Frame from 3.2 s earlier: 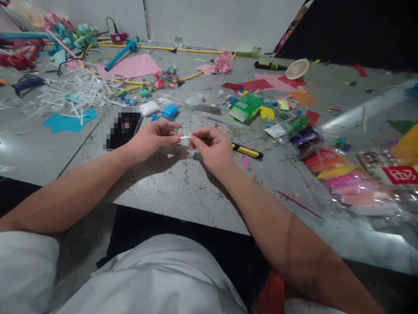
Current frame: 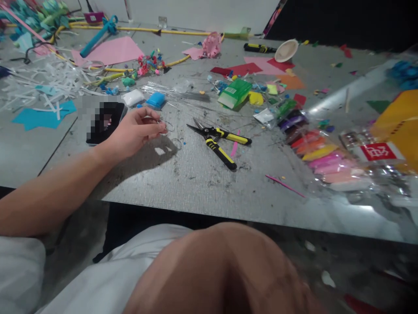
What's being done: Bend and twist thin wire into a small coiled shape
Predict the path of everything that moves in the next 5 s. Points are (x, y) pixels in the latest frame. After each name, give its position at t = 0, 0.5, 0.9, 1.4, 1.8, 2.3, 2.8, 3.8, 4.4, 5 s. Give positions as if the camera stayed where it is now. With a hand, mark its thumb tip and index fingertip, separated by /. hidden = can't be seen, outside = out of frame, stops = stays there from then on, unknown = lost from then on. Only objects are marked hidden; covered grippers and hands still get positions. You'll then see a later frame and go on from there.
thin silver wire: (162, 126) (164, 123) (161, 122) (168, 127) (172, 129) (172, 127) (173, 129) (170, 135) (169, 138) (169, 138)
left hand: (167, 128)/(155, 119) (166, 126)/(155, 117) (162, 123)/(158, 114) (168, 123)/(159, 119) (174, 130)/(164, 128) (173, 130)/(163, 131) (174, 135)/(164, 134) (175, 127)/(155, 134) (171, 130)/(154, 137) (172, 131)/(155, 136)

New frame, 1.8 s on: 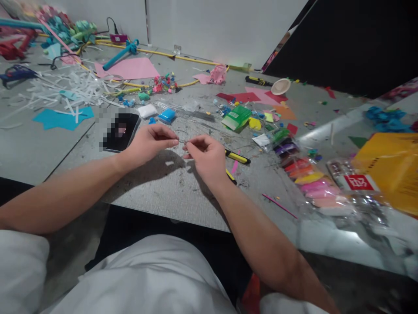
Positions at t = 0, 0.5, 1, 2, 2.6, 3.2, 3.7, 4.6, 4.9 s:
thin silver wire: (182, 143) (183, 141) (184, 143) (180, 148) (178, 151) (178, 150) (178, 150) (180, 148) (180, 153)
left hand: (184, 144)/(174, 141) (183, 144)/(174, 143) (185, 149)/(175, 147) (187, 142)/(166, 145) (180, 143)/(164, 148) (181, 145)/(166, 147) (180, 146)/(167, 152) (185, 151)/(179, 145) (187, 152)/(174, 151)
right hand: (182, 144)/(189, 144) (181, 143)/(190, 141) (183, 143)/(193, 138) (187, 153)/(185, 156) (180, 157)/(181, 162) (180, 157)/(181, 160) (178, 154)/(179, 159) (174, 152)/(181, 155) (172, 153)/(182, 154)

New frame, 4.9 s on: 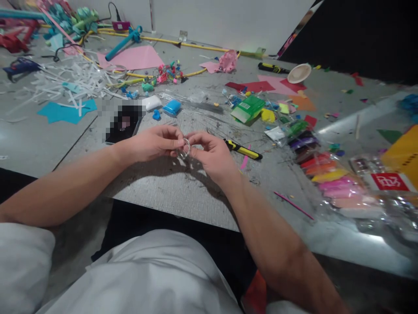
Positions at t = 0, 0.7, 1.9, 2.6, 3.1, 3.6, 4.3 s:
thin silver wire: (185, 147) (185, 145) (184, 151) (180, 157) (181, 156) (181, 158) (182, 147)
left hand: (193, 146)/(179, 145) (190, 144)/(187, 139) (190, 151)/(183, 147) (190, 157)/(180, 152) (187, 157)/(179, 152) (188, 156)/(181, 154) (186, 140)/(179, 138)
right hand: (176, 148)/(188, 149) (181, 137)/(192, 145) (190, 144)/(193, 149) (187, 157)/(192, 165) (185, 163)/(192, 170) (186, 164)/(188, 172) (183, 152)/(189, 154)

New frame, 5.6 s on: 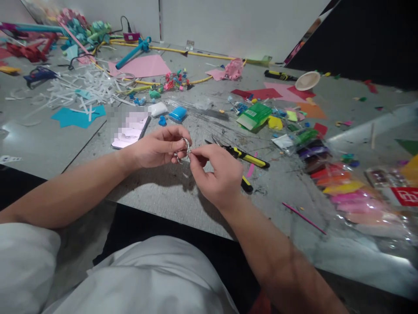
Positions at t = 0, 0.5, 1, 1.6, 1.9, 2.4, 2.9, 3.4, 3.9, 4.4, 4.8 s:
thin silver wire: (185, 151) (186, 152) (185, 155) (186, 153) (189, 149) (194, 149) (195, 146) (194, 150) (191, 150) stops
left hand: (189, 143)/(188, 143) (190, 138)/(183, 141) (192, 142)/(186, 145) (193, 139)/(185, 139) (195, 140)/(179, 144) (195, 156)/(194, 145) (193, 156)/(193, 138) (195, 152)/(189, 142) (196, 145)/(186, 143) (199, 148)/(191, 149) (196, 153)/(185, 151)
right hand: (192, 155)/(185, 157) (192, 156)/(184, 159) (193, 155)/(190, 155) (190, 159)/(184, 152) (195, 155)/(189, 152) (195, 155)/(191, 153) (190, 157)/(195, 164) (192, 156)/(191, 159) (187, 155)/(185, 159) (189, 154)/(185, 156) (189, 154)/(185, 153)

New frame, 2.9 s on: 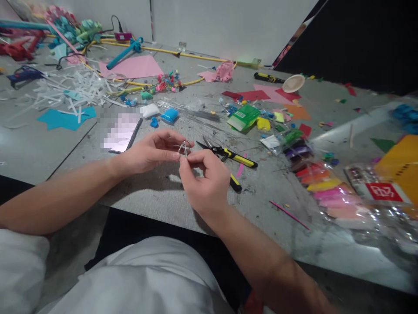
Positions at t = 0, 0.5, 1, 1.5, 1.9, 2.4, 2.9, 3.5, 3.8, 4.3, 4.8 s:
left hand: (182, 158)/(183, 141) (184, 154)/(179, 145) (186, 148)/(177, 145) (188, 150)/(182, 151) (186, 155)/(176, 154) (174, 159)/(172, 159) (177, 156)/(170, 150) (179, 137)/(166, 141) (173, 149)/(169, 148) (178, 162)/(174, 160) (185, 149)/(175, 157)
right hand: (180, 160)/(185, 166) (181, 158)/(180, 162) (177, 157)/(175, 162) (179, 157)/(175, 159) (179, 157)/(176, 156) (185, 153)/(179, 147) (184, 147)/(182, 147) (185, 146)/(179, 147) (188, 146)/(182, 148) (190, 146)/(187, 146) (191, 143)/(190, 145)

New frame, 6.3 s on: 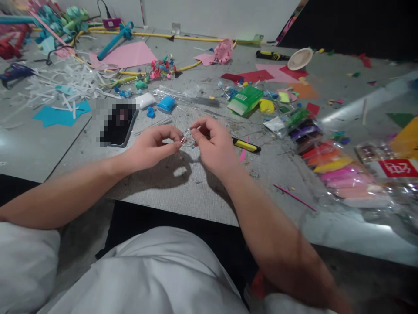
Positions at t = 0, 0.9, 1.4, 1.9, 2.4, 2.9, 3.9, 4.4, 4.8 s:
left hand: (188, 149)/(177, 149) (187, 142)/(175, 147) (183, 142)/(169, 148) (184, 139)/(172, 143) (181, 132)/(170, 142) (181, 134)/(166, 143) (184, 136)/(171, 149) (189, 141)/(178, 140) (185, 140)/(181, 138)
right hand: (189, 130)/(188, 130) (183, 139)/(178, 142) (184, 145)/(179, 145) (177, 136)/(184, 140) (178, 138)/(184, 138) (175, 142)/(187, 140) (178, 141)/(176, 143) (185, 137)/(182, 146) (184, 138)/(187, 139)

